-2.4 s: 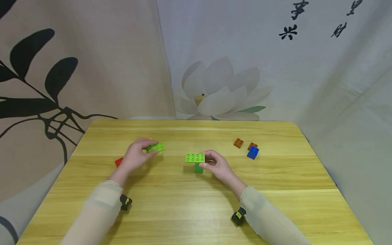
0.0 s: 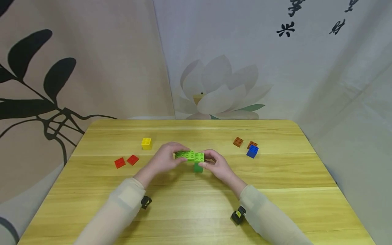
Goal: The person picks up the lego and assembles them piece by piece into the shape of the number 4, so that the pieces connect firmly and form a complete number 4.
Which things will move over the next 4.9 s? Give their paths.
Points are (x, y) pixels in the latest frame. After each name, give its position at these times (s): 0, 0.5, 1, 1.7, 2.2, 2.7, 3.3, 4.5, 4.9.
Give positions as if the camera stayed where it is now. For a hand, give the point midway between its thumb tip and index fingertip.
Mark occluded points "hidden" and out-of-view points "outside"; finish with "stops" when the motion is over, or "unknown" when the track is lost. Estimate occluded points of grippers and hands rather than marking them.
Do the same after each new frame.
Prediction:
left hand: (185, 155) (185, 156) (185, 157) (186, 156) (185, 156) (183, 154) (168, 152) (122, 152) (118, 156)

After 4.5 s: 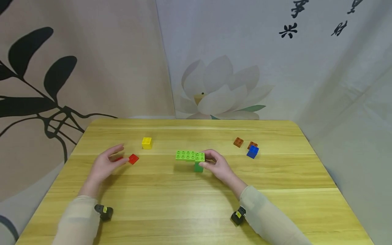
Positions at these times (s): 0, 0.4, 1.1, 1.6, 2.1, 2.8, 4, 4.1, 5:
red 2x2 lego plate: (118, 159) (118, 159) (118, 159) (120, 161) (119, 162) (127, 159) (171, 160) (173, 160) (181, 161)
left hand: (123, 152) (118, 155) (117, 160) (118, 162) (118, 162) (126, 159) (167, 160) (169, 160) (177, 157)

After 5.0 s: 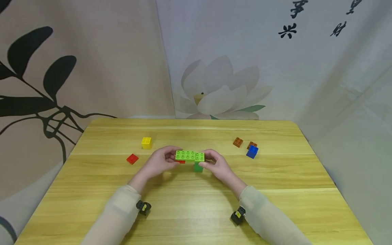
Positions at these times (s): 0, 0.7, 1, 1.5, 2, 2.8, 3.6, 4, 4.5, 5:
left hand: (176, 157) (178, 157) (178, 156) (178, 156) (177, 155) (155, 150) (134, 148) (131, 152) (131, 157) (130, 159)

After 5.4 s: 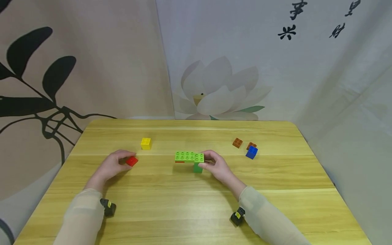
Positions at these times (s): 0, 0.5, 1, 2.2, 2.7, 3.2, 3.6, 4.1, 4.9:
red 2x2 lego plate: (132, 161) (133, 163) (135, 162) (169, 151) (183, 154) (194, 155) (199, 155) stops
left hand: (130, 161) (130, 163) (133, 162) (167, 152) (182, 154) (193, 156) (197, 156) stops

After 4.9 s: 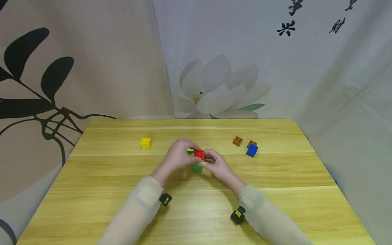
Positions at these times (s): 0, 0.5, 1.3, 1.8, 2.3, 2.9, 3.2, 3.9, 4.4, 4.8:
left hand: (197, 155) (197, 156) (197, 157) (197, 158) (197, 157) (197, 157) (197, 156) (169, 137) (149, 135) (142, 139)

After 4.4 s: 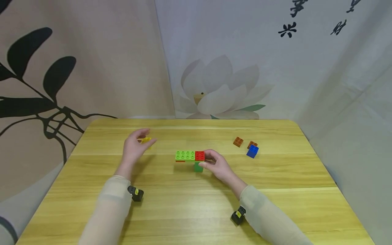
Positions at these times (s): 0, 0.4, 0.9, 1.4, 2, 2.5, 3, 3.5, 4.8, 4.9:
yellow 2x2 lego brick: (146, 140) (146, 140) (147, 143) (148, 144) (150, 146) (159, 141) (172, 135) (186, 140) (200, 149) (200, 149)
left hand: (150, 135) (143, 139) (145, 141) (143, 144) (145, 147) (155, 141) (167, 136) (182, 140) (196, 150) (196, 151)

